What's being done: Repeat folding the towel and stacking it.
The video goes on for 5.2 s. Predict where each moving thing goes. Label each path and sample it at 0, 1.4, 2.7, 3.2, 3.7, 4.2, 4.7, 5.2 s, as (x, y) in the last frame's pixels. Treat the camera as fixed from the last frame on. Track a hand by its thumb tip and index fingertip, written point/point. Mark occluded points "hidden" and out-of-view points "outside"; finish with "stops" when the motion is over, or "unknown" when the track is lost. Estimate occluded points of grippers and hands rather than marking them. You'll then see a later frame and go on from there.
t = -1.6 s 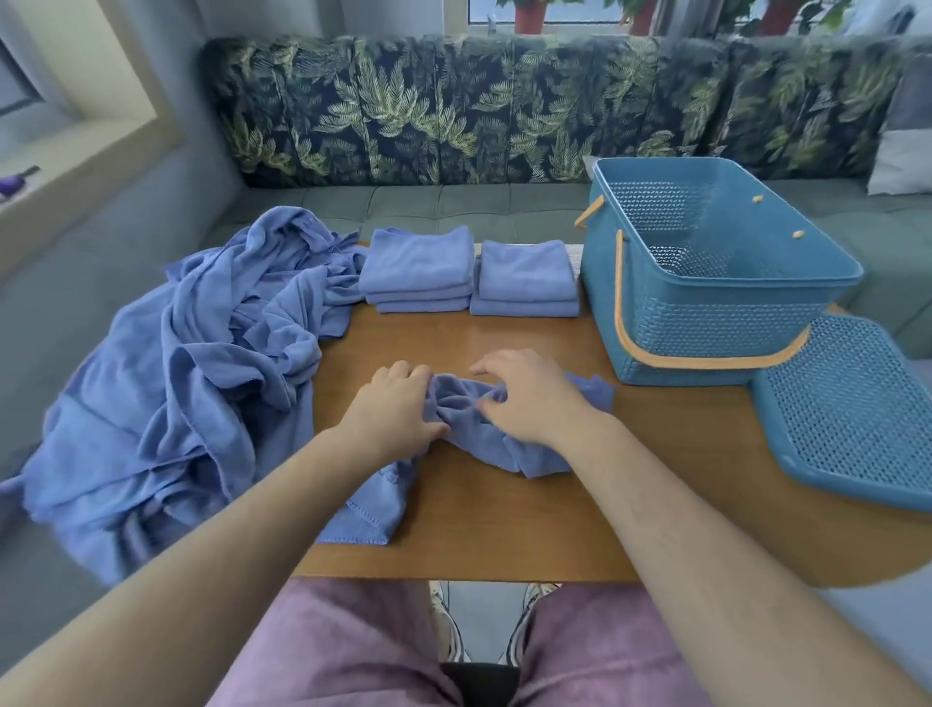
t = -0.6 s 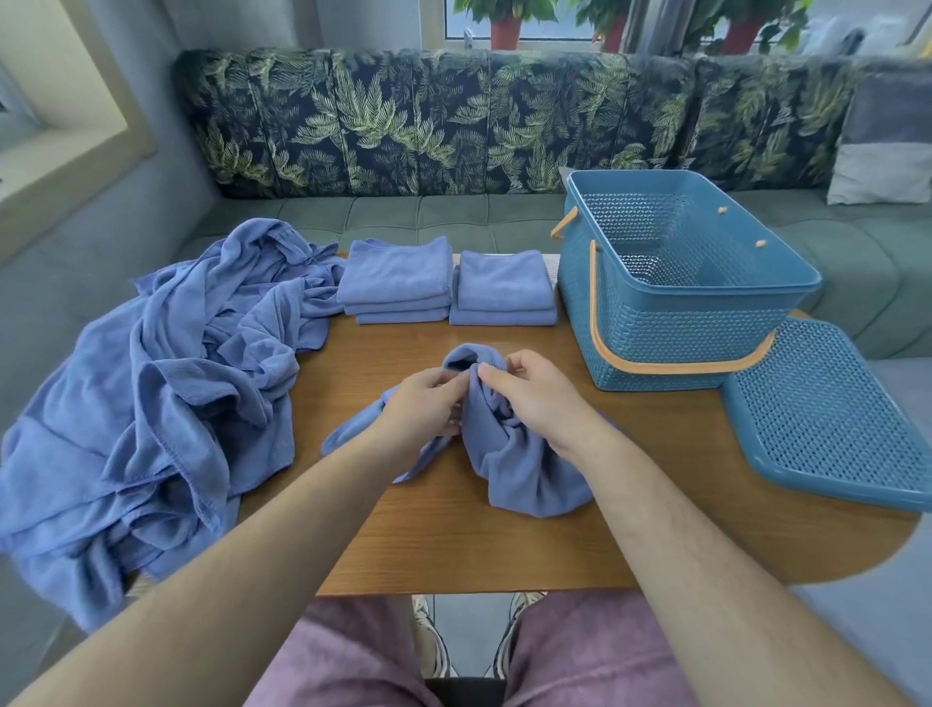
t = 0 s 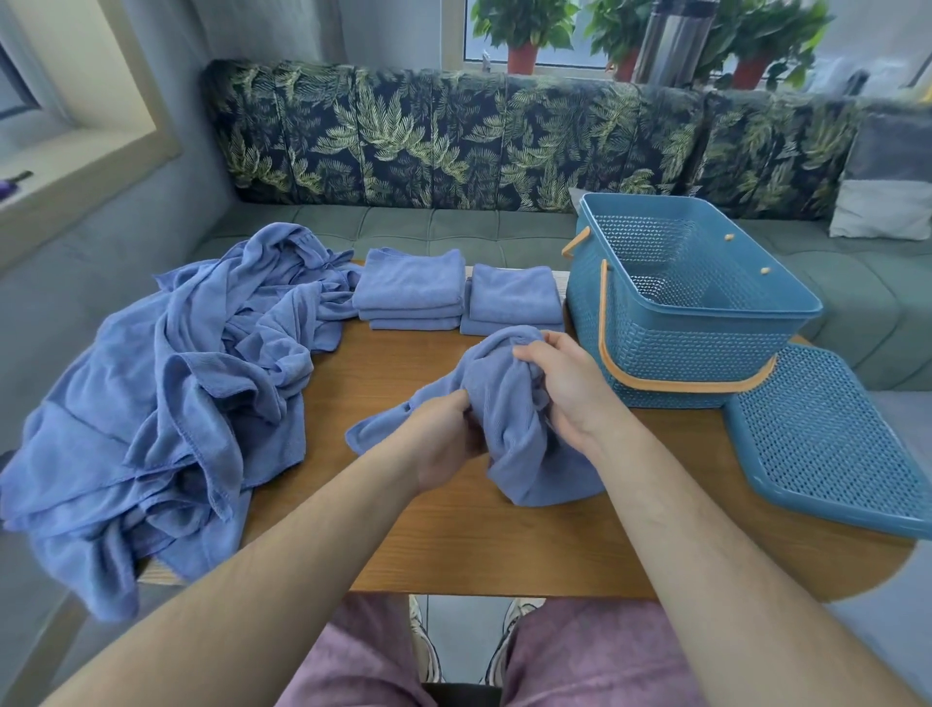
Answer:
blue towel: (507, 415) (460, 462) (422, 272) (458, 378) (461, 265) (456, 416) (458, 454) (457, 473)
left hand: (494, 391)/(512, 389) (375, 459)/(355, 451) (209, 10)/outside (243, 65)/(231, 30) (304, 90)/(309, 86) (346, 416)/(345, 420) (364, 428)/(356, 466) (437, 514)/(428, 459)
right hand: (511, 348)/(515, 344) (569, 484)/(582, 460) (683, 90)/(684, 43) (722, 116)/(717, 77) (639, 121)/(613, 134) (583, 422)/(578, 426) (566, 461)/(570, 495) (493, 513)/(507, 459)

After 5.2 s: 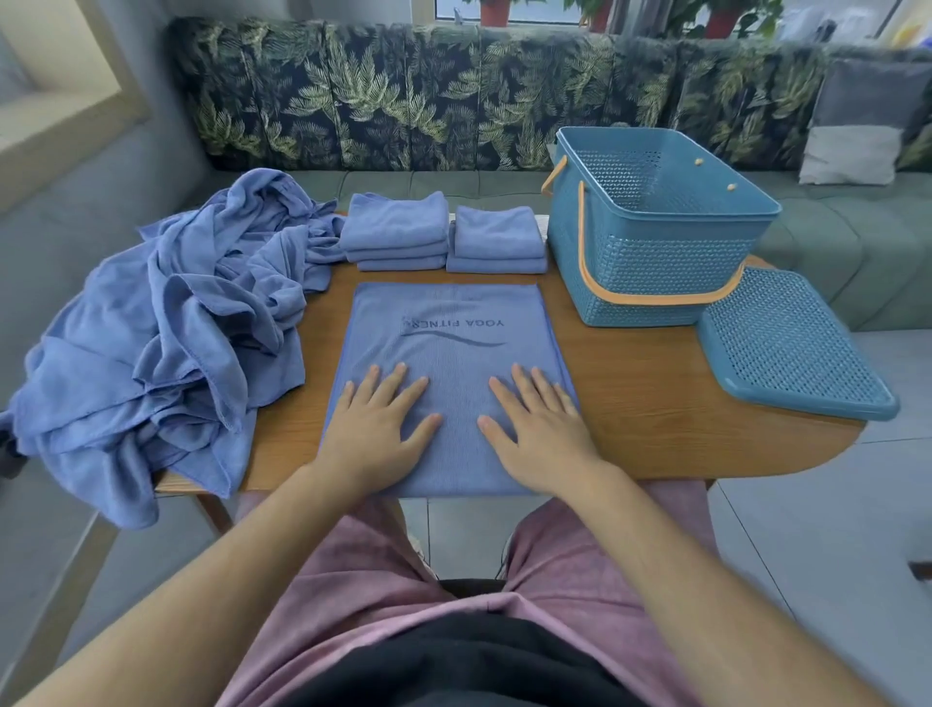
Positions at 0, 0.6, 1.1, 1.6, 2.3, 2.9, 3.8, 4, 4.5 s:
blue towel: (451, 383) (450, 427) (454, 454) (449, 450) (451, 457) (455, 449) (456, 450) (455, 451) (452, 441)
left hand: (434, 418)/(422, 378) (447, 447)/(435, 400) (394, 369)/(385, 363) (366, 366)/(363, 365) (371, 359)/(370, 360) (363, 350)/(361, 347) (358, 358)/(356, 354) (368, 360)/(362, 361) (347, 331)/(345, 341)
right hand: (487, 417)/(497, 373) (483, 448)/(492, 401) (523, 374)/(525, 363) (535, 351)/(537, 352) (536, 358)/(536, 354) (551, 357)/(549, 355) (548, 359)/(545, 361) (548, 361)/(546, 362) (550, 352)/(551, 351)

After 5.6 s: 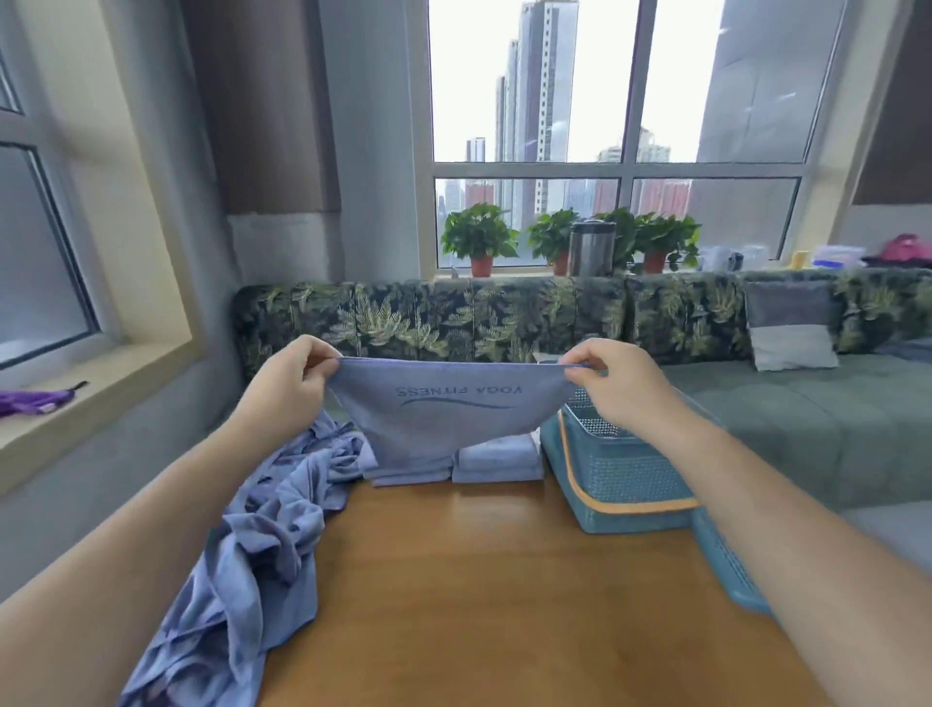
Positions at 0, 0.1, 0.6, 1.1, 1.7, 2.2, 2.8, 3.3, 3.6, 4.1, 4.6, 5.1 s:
blue towel: (449, 405) (453, 450) (475, 623) (466, 580) (469, 582) (458, 584) (474, 591) (493, 613) (487, 619) (489, 633) (504, 637) (504, 624)
left hand: (331, 363)/(336, 363) (333, 422)/(339, 423) (348, 607)/(354, 609) (374, 526)/(374, 530) (459, 567)/(455, 536) (413, 552)/(409, 526) (424, 624)/(396, 615) outside/(468, 699) outside (427, 665)/(435, 624) (462, 675)/(457, 639) (472, 642)/(456, 586)
right hand: (570, 372)/(561, 372) (572, 441)/(562, 438) (610, 627)/(599, 621) (553, 519)/(546, 517) (480, 559)/(487, 531) (504, 556)/(517, 527) (514, 585)/(512, 571) outside/(524, 687) outside/(529, 698) (545, 660)/(543, 634) (553, 629)/(547, 596) (550, 630)/(563, 572)

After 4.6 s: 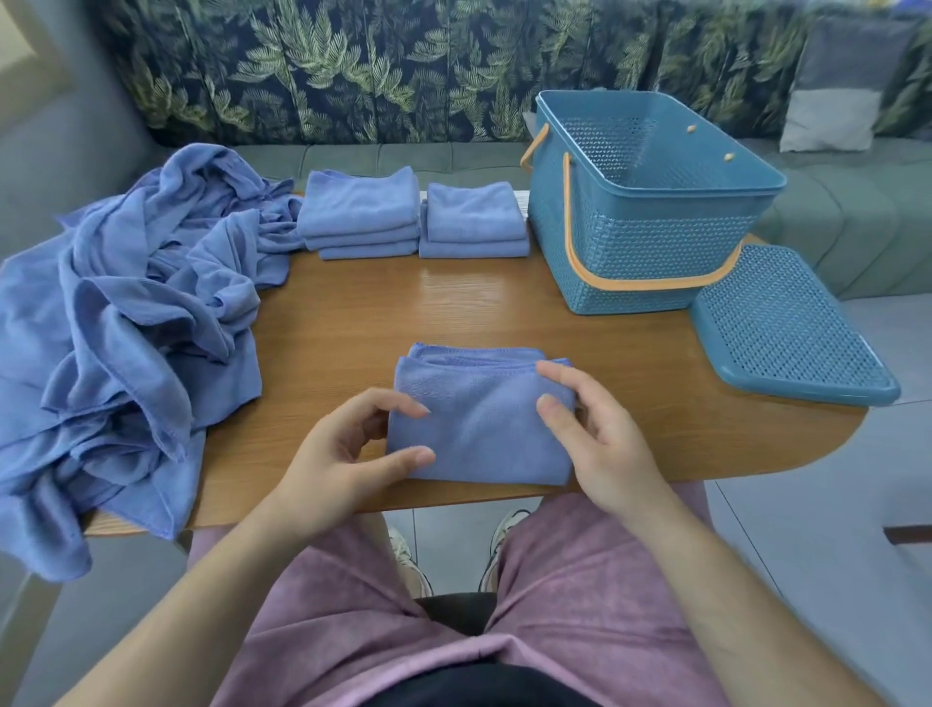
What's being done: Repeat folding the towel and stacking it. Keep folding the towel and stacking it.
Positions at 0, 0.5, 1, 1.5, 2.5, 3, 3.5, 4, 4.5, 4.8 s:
blue towel: (479, 415) (478, 401) (475, 400) (473, 403) (480, 392) (476, 296) (473, 184) (473, 193) stops
left hand: (428, 454)/(423, 418) (441, 418)/(423, 364) (453, 434)/(463, 395) (435, 418)/(424, 396) (443, 424)/(423, 387) (436, 322)/(432, 284) (446, 213)/(443, 182) (462, 244)/(460, 220) (356, 263)/(353, 234) (207, 310)/(193, 284)
right hand: (536, 407)/(531, 375) (529, 407)/(550, 351) (503, 438)/(503, 391) (521, 420)/(520, 401) (524, 418)/(527, 387) (525, 323)/(520, 283) (505, 210)/(504, 181) (480, 223)/(478, 215) (374, 250)/(368, 231) (233, 292)/(216, 269)

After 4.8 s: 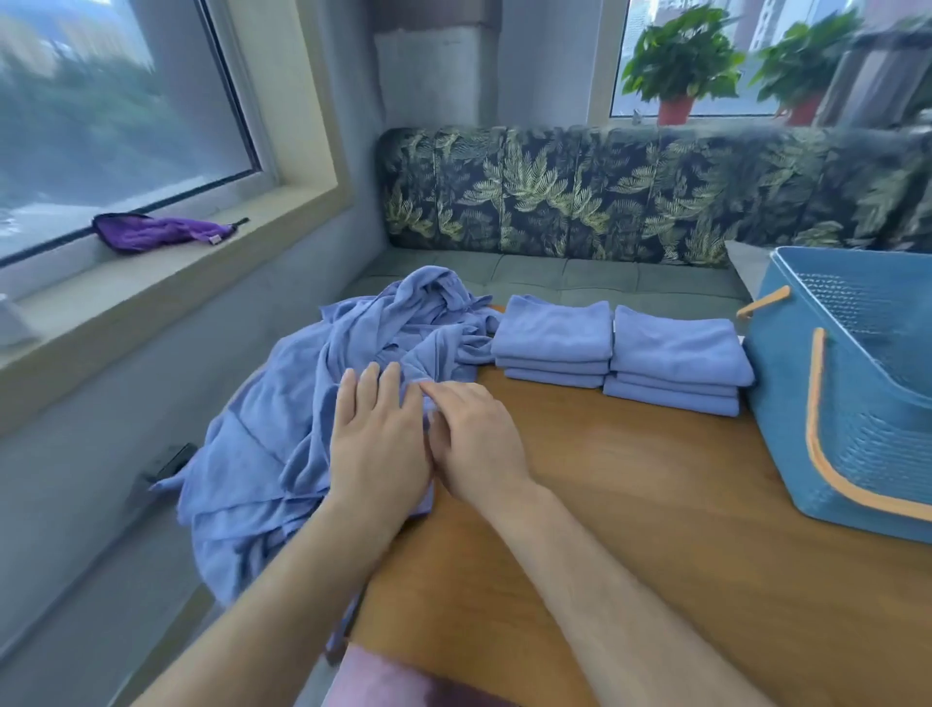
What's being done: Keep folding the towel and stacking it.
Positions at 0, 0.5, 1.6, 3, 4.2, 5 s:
blue towel: hidden (423, 413) (577, 541) (623, 560) (633, 543) (610, 483)
left hand: (410, 424)/(405, 397) (439, 425)/(433, 429) (546, 469)/(560, 466) (603, 495)/(606, 479) (584, 427)/(559, 426) (508, 357)/(479, 361)
right hand: (435, 414)/(425, 387) (443, 398)/(439, 395) (593, 451)/(594, 474) (645, 463)/(629, 471) (660, 414)/(673, 447) (764, 421)/(787, 379)

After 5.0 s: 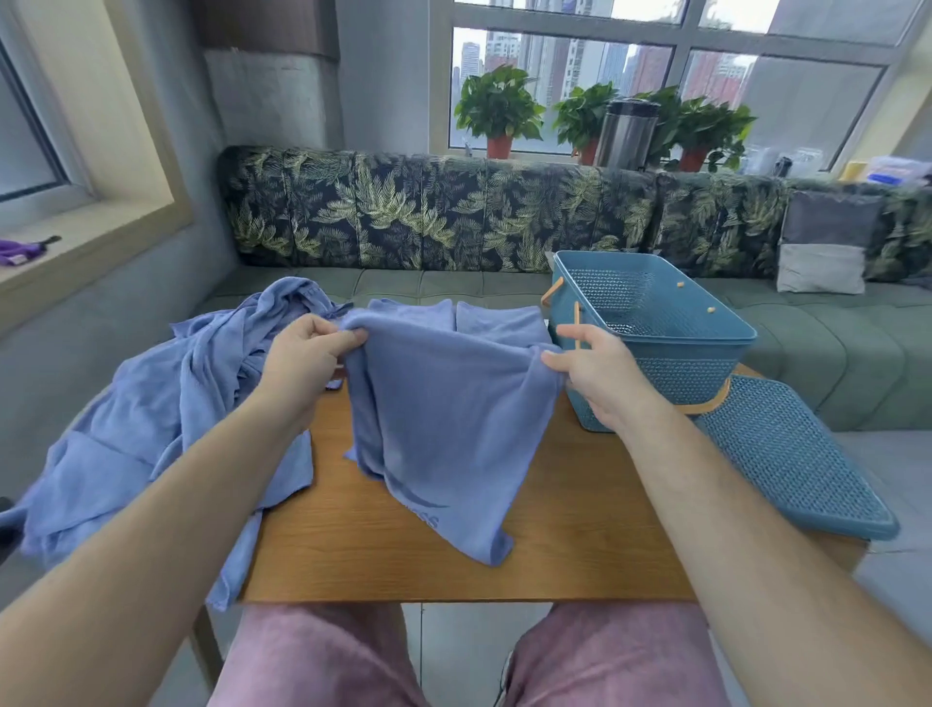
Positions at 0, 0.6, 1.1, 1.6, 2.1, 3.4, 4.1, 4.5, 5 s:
blue towel: (449, 418) (432, 465) (433, 462) (445, 357) (421, 301) (441, 398) (442, 463) (445, 476) (453, 503)
left hand: (363, 336)/(340, 340) (368, 435)/(345, 441) (349, 408)/(332, 395) (314, 234)/(324, 229) (283, 212)/(288, 157) (326, 396)/(326, 395) (371, 486)/(359, 498) (426, 507)/(417, 460) (445, 491)/(434, 447)
right hand: (537, 358)/(551, 332) (487, 475)/(518, 439) (552, 463)/(559, 440) (577, 244)/(578, 237) (565, 242)/(542, 208) (564, 404)/(552, 400) (533, 484)/(538, 506) (479, 502)/(489, 458) (466, 495)/(476, 454)

